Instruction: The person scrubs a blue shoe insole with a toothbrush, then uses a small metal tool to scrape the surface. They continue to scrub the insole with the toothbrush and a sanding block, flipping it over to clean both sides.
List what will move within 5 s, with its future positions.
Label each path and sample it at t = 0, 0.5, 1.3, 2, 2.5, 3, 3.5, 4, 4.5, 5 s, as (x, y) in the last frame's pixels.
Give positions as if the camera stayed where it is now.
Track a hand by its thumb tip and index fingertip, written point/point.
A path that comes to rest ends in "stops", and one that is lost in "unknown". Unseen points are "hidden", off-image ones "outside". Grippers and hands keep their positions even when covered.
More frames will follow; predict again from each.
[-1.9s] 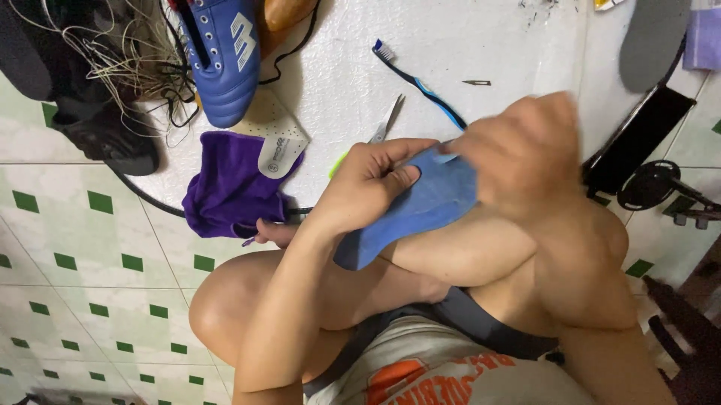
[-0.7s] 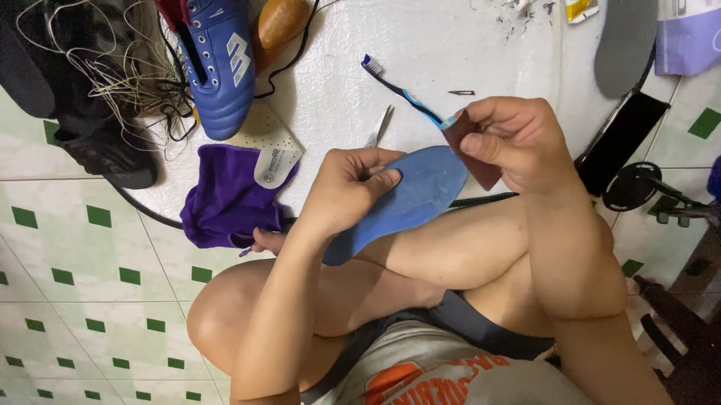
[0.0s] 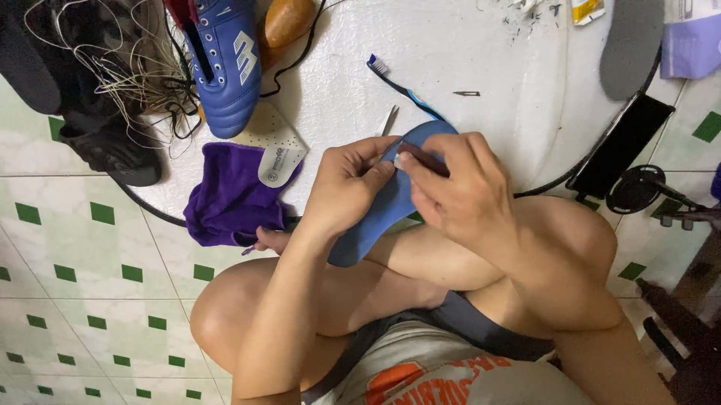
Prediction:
blue shoe insole: (389, 200) (419, 180) (419, 170) (437, 152) (431, 168) (431, 186) (415, 209) (422, 201) (422, 196) (430, 199)
reddish-brown sandpaper piece: (419, 158) (461, 138) (441, 150) (402, 166) (450, 108) (484, 102) (416, 147) (476, 104) (461, 153) (443, 140)
left hand: (388, 165)/(401, 145) (399, 180)/(412, 134) (405, 179)/(410, 130) (400, 172)/(405, 127) (405, 182)/(415, 132) (409, 177)/(416, 133) (417, 177)/(425, 146) (410, 178)/(418, 147) (411, 168)/(417, 138) (424, 176)/(428, 133)
right hand: (415, 166)/(404, 158) (450, 141)/(433, 130) (427, 149)/(421, 140) (412, 176)/(405, 173) (453, 105)/(449, 103) (486, 114)/(487, 100) (428, 146)/(418, 146) (486, 106)/(484, 102) (446, 141)/(447, 125) (430, 144)/(428, 140)

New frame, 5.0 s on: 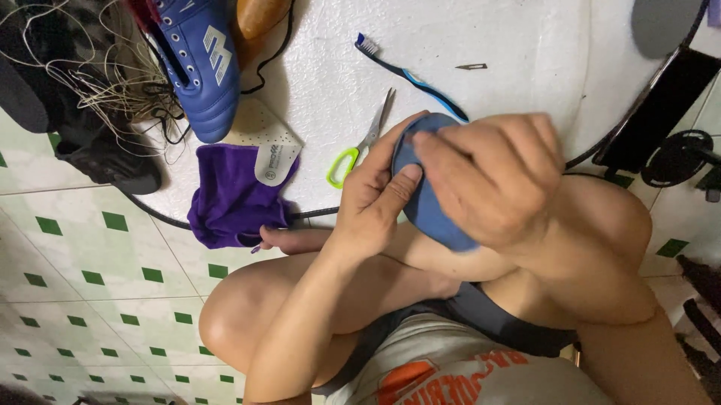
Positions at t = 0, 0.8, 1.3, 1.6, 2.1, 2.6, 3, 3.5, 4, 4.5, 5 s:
blue shoe insole: (426, 197) (432, 211) (436, 208) (439, 208) (435, 222) (425, 233) (422, 231) (422, 217) (412, 142) (423, 163) (442, 173)
reddish-brown sandpaper piece: (434, 133) (484, 146) (533, 135) (504, 124) (464, 109) (478, 120) (491, 129) (458, 144) (453, 164) (447, 146) (441, 128)
left hand: (418, 173)/(422, 123) (418, 181)/(427, 134) (411, 178)/(422, 129) (419, 182)/(431, 140) (414, 186)/(430, 137) (413, 186)/(433, 146) (407, 190)/(425, 150) (404, 188)/(422, 150) (388, 161)/(393, 124) (394, 187)/(410, 151) (401, 193)/(418, 148)
right hand: (420, 139)/(416, 134) (427, 160)/(407, 142) (447, 149)/(439, 149) (448, 114)/(430, 114) (494, 106)/(464, 101) (438, 160)/(420, 145) (433, 151)/(420, 144) (481, 128)/(458, 137) (432, 158)/(409, 151) (427, 128)/(436, 117) (449, 103)/(438, 120)

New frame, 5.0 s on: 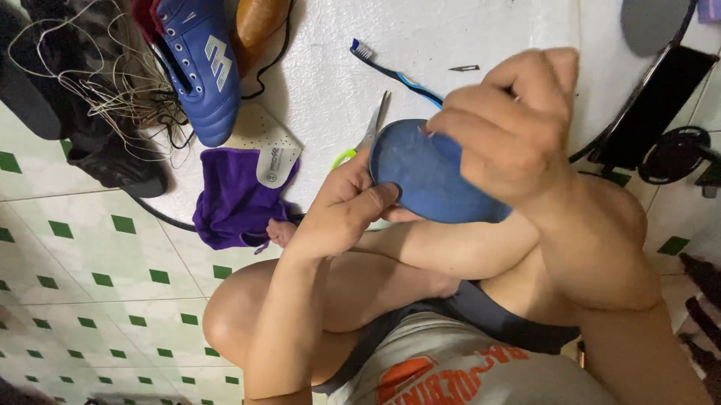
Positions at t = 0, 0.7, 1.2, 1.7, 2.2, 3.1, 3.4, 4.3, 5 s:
blue shoe insole: (434, 174) (416, 177) (416, 184) (414, 191) (419, 193) (430, 164) (411, 121) (394, 125) (431, 101)
reddish-brown sandpaper piece: (428, 130) hidden hidden hidden hidden hidden (473, 109) (486, 80) hidden
left hand: (394, 194)/(410, 151) (395, 192)/(413, 148) (391, 196)/(411, 147) (397, 203)/(419, 155) (397, 205)/(423, 163) (394, 189)/(411, 145) (369, 157)/(381, 77) (374, 172)/(371, 93) (401, 167)/(404, 106)
right hand: (434, 106)/(425, 123) (426, 142)/(408, 147) (416, 152)/(402, 153) (394, 162)/(384, 167) (407, 169)/(394, 162) (469, 121)/(449, 122) (481, 112)/(472, 112) (496, 78)/(483, 84) (421, 142)/(403, 137)

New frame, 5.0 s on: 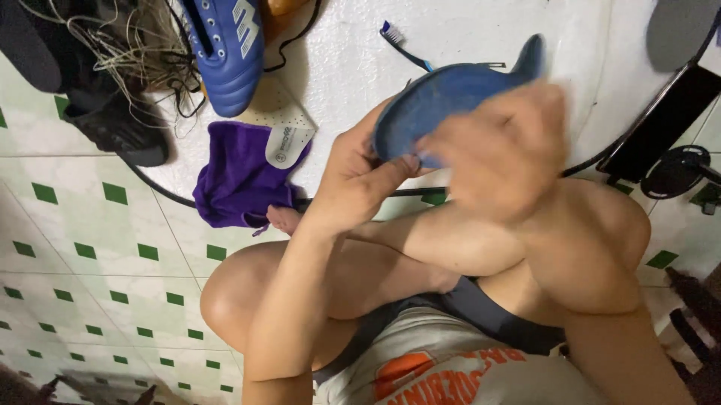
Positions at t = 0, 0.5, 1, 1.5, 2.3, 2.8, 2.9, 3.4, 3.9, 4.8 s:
blue shoe insole: (451, 99) (448, 96) (436, 133) (448, 158) (483, 99) (465, 121) (476, 104) (453, 117) (490, 130) (398, 191)
reddish-brown sandpaper piece: hidden hidden (466, 109) (502, 143) (490, 131) (495, 129) (496, 128) (564, 71) (612, 58) (455, 124)
left hand: (412, 167)/(421, 102) (414, 160)/(416, 103) (395, 205)/(414, 127) (369, 199)/(421, 135) (408, 223)/(444, 117) (411, 217)/(441, 111) (398, 219)/(436, 106) (399, 211)/(420, 101) (394, 225)/(443, 135) (397, 142)/(420, 153)
right hand: (441, 143)/(421, 135) (454, 149)/(429, 147) (470, 95)/(469, 107) (435, 191)/(441, 165) (422, 180)/(411, 181) (480, 104)/(471, 98) (419, 169)/(408, 178) (481, 106)/(483, 121) (609, 47)/(633, 31) (424, 178)/(420, 190)

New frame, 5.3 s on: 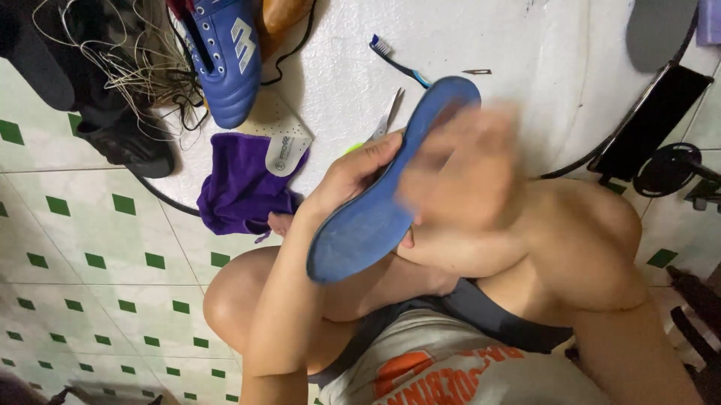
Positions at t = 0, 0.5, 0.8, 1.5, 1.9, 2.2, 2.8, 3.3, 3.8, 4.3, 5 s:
blue shoe insole: (389, 191) (396, 187) (397, 184) (391, 181) (390, 181) (393, 175) (401, 171) (411, 178) (408, 162) (403, 173) (403, 186)
reddish-brown sandpaper piece: (448, 118) (488, 68) (475, 72) (483, 76) (414, 175) (419, 158) (456, 107) (487, 65) (460, 121) (459, 94) (398, 155)
left hand: (394, 138)/(434, 134) (393, 139)/(433, 151) (393, 138)/(434, 146) (384, 136)/(423, 109) (388, 143)/(410, 125) (395, 137)/(419, 117) (389, 127)/(416, 99) (403, 140)/(429, 109) (398, 137)/(425, 128) (368, 123)/(434, 143) (377, 132)/(431, 152)
right hand: (392, 189)/(397, 184) (433, 115)/(424, 123) (422, 122)/(415, 136) (438, 110)/(433, 134) (374, 244)/(375, 239) (378, 214)/(368, 215) (424, 117)/(414, 121) (494, 53)/(490, 62) (454, 92)/(448, 76) (440, 100)/(450, 79) (401, 145)/(398, 141)

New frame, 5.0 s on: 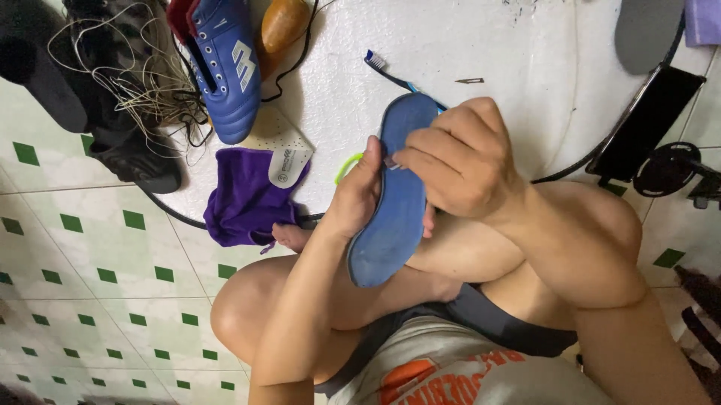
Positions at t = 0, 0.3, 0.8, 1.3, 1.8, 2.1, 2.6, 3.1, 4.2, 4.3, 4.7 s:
blue shoe insole: (400, 194) (385, 202) (389, 205) (381, 202) (383, 202) (377, 199) (386, 197) (383, 188) (382, 190) (394, 198) (382, 203)
reddish-brown sandpaper piece: (394, 163) (425, 143) (441, 117) (401, 179) (425, 133) (401, 169) (444, 118) hidden (401, 179) (447, 108) (429, 140)
left hand: (374, 142)/(427, 160) (371, 146)/(381, 180) (385, 138)/(419, 184) (385, 145)/(407, 164) (385, 145)/(417, 167) (383, 142)/(404, 162) (377, 130)/(409, 163) (380, 133)/(415, 170) (392, 126)/(414, 152) (381, 132)/(416, 160) (383, 132)/(419, 153)
right hand: (397, 153)/(394, 150) (386, 199)/(392, 199) (411, 157)/(404, 167) (374, 239)/(380, 245) (411, 154)/(391, 169) (385, 227)/(369, 221) (420, 139)/(406, 155) (354, 269)/(365, 259) (381, 225)/(374, 236) (423, 184)/(406, 150) (398, 169)/(389, 181)

